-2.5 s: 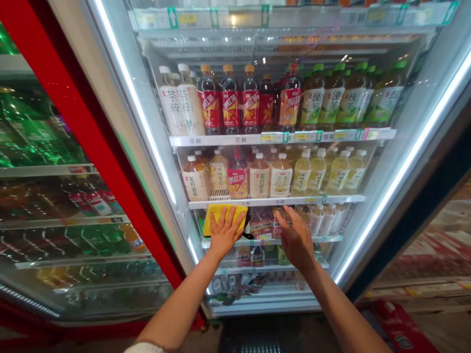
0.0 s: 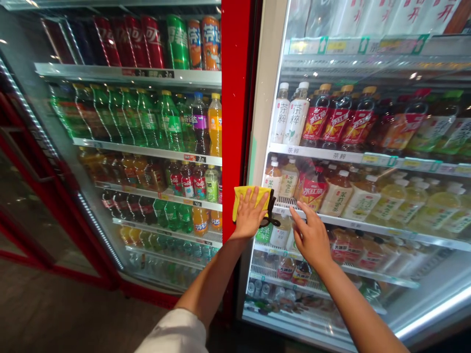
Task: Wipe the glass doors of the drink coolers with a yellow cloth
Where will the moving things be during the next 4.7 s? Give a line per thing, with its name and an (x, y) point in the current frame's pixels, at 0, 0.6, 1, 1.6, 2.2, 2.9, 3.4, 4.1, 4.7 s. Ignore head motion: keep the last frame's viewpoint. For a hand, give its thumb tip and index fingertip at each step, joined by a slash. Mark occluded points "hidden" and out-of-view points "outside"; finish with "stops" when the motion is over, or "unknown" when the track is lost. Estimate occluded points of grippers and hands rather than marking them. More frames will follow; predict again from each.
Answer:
yellow cloth with black trim: (252, 204) (252, 203) (257, 181) (279, 199) (278, 208) (315, 191) (337, 203) (401, 209) outside
left hand: (263, 213)/(266, 196) (263, 209)/(267, 192) (274, 190)/(275, 170) (291, 211)/(303, 198) (292, 222)/(301, 208) (331, 200)/(334, 179) (351, 210)/(356, 191) (411, 220)/(433, 202) (467, 211)/outside
right hand: (298, 226)/(289, 207) (304, 220)/(298, 200) (315, 213)/(309, 192) (334, 219)/(330, 198) (352, 230)/(346, 208) (406, 236)/(399, 211) (433, 242)/(420, 218) outside/(467, 222) outside

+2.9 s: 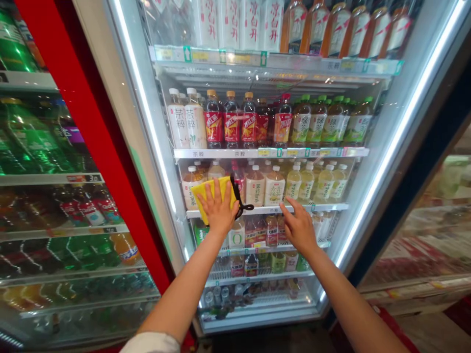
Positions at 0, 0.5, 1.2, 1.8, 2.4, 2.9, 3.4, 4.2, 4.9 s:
yellow cloth with black trim: (216, 198) (241, 204) (287, 198) (321, 188) (319, 204) (320, 205) (320, 209) (368, 198) (383, 195)
left hand: (235, 203)/(228, 184) (255, 207)/(253, 190) (297, 204)/(303, 188) (312, 192)/(317, 170) (287, 199)/(297, 183) (285, 199)/(295, 183) (289, 203)/(301, 186) (329, 214)/(344, 196) (356, 213)/(375, 196)
right hand: (289, 220)/(278, 202) (308, 219)/(296, 203) (331, 216)/(322, 199) (325, 200)/(321, 185) (299, 206)/(305, 193) (302, 205)/(306, 193) (308, 210)/(305, 200) (352, 201)/(352, 190) (374, 200)/(372, 188)

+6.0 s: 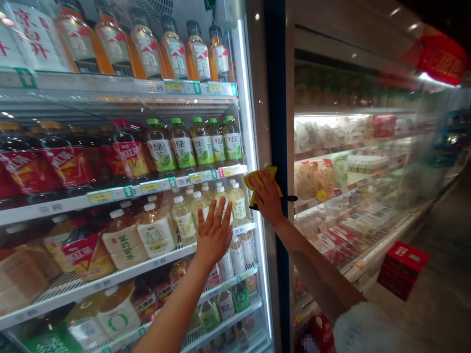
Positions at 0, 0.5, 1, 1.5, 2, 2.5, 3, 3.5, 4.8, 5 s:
yellow cloth with black trim: (262, 184) (260, 194) (254, 186) (248, 192) (235, 196) (220, 205) (202, 218) (160, 243) (85, 237) (30, 273)
left hand: (231, 225)/(232, 204) (218, 229)/(217, 208) (201, 234)/(196, 211) (194, 236)/(187, 213) (179, 244)/(167, 222) (153, 256)/(137, 231) (114, 270)/(90, 245) (83, 283)/(43, 261) outside outside
right hand: (256, 193)/(249, 180) (248, 200)/(246, 184) (240, 190)/(238, 174) (232, 198)/(229, 182) (220, 204)/(211, 189) (208, 215)/(193, 204) (191, 227)/(175, 218) (149, 254)/(124, 250) (64, 246)/(46, 225) (9, 291)/outside

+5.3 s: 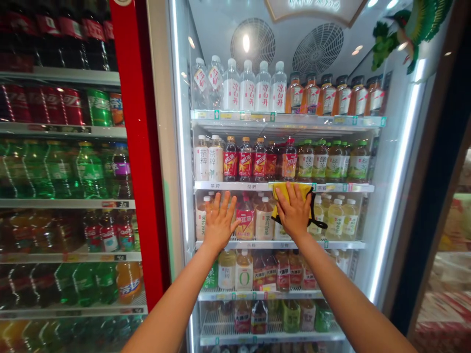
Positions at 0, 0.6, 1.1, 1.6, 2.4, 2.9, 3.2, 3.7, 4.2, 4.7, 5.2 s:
yellow cloth with black trim: (292, 202) (282, 195) (272, 204) (247, 213) (231, 197) (236, 204) (203, 211) (196, 216) (187, 206) (188, 245) (178, 196)
left hand: (239, 219)/(236, 197) (233, 221)/(230, 199) (219, 226)/(216, 203) (205, 228)/(200, 206) (191, 225)/(181, 202) (187, 225)/(176, 204) (178, 228)/(168, 206) (173, 238)/(166, 215) (170, 245)/(161, 221) (170, 269)/(165, 243) (165, 234)/(156, 210)
right hand: (278, 204)/(275, 188) (266, 199)/(263, 183) (258, 210)/(253, 197) (236, 221)/(227, 208) (219, 199)/(213, 184) (224, 205)/(220, 189) (195, 219)/(185, 206) (186, 225)/(170, 221) (178, 217)/(161, 212) (177, 263)/(161, 263) (168, 208)/(153, 204)

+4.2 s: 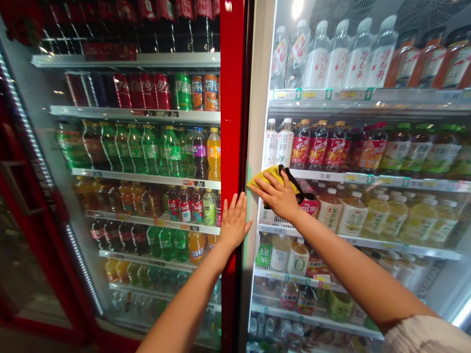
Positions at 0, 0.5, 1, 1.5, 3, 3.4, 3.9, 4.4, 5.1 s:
yellow cloth with black trim: (272, 183) (266, 221) (264, 173) (267, 118) (278, 163) (290, 161) (323, 161) (348, 165) (364, 174)
left hand: (251, 219)/(246, 195) (249, 239)/(244, 216) (249, 208)/(244, 185) (252, 177)/(249, 153) (249, 194)/(243, 169) (263, 186)/(261, 161) (277, 179)/(278, 152) (291, 181)/(294, 157) (319, 184)/(333, 161)
right hand: (262, 193)/(249, 187) (257, 235)/(244, 232) (254, 184)/(241, 179) (255, 127)/(241, 120) (264, 170)/(255, 154) (276, 171)/(269, 154) (303, 165)/(303, 146) (327, 166)/(329, 146) (342, 177)/(341, 159)

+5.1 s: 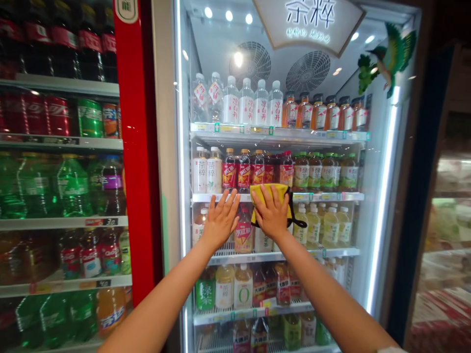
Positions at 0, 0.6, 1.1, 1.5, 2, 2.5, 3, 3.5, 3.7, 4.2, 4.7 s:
yellow cloth with black trim: (271, 203) (292, 192) (307, 191) (334, 209) (347, 207) (343, 201) (354, 199) (370, 200) (358, 196) (371, 192) (391, 189)
left hand: (238, 217)/(241, 195) (259, 213)/(265, 194) (279, 212)/(283, 191) (302, 209)/(306, 189) (305, 208)/(311, 189) (305, 207)/(310, 189) (305, 206)/(311, 187) (327, 209)/(337, 189) (335, 208)/(347, 188) (352, 201)/(366, 183) (365, 205)/(380, 187)
right hand: (257, 207)/(251, 191) (279, 196)/(274, 182) (294, 194)/(289, 180) (320, 210)/(316, 196) (332, 206)/(331, 192) (331, 201)/(330, 188) (339, 197)/(348, 182) (360, 199)/(355, 186) (351, 200)/(342, 188) (363, 196)/(357, 184) (381, 191)/(377, 177)

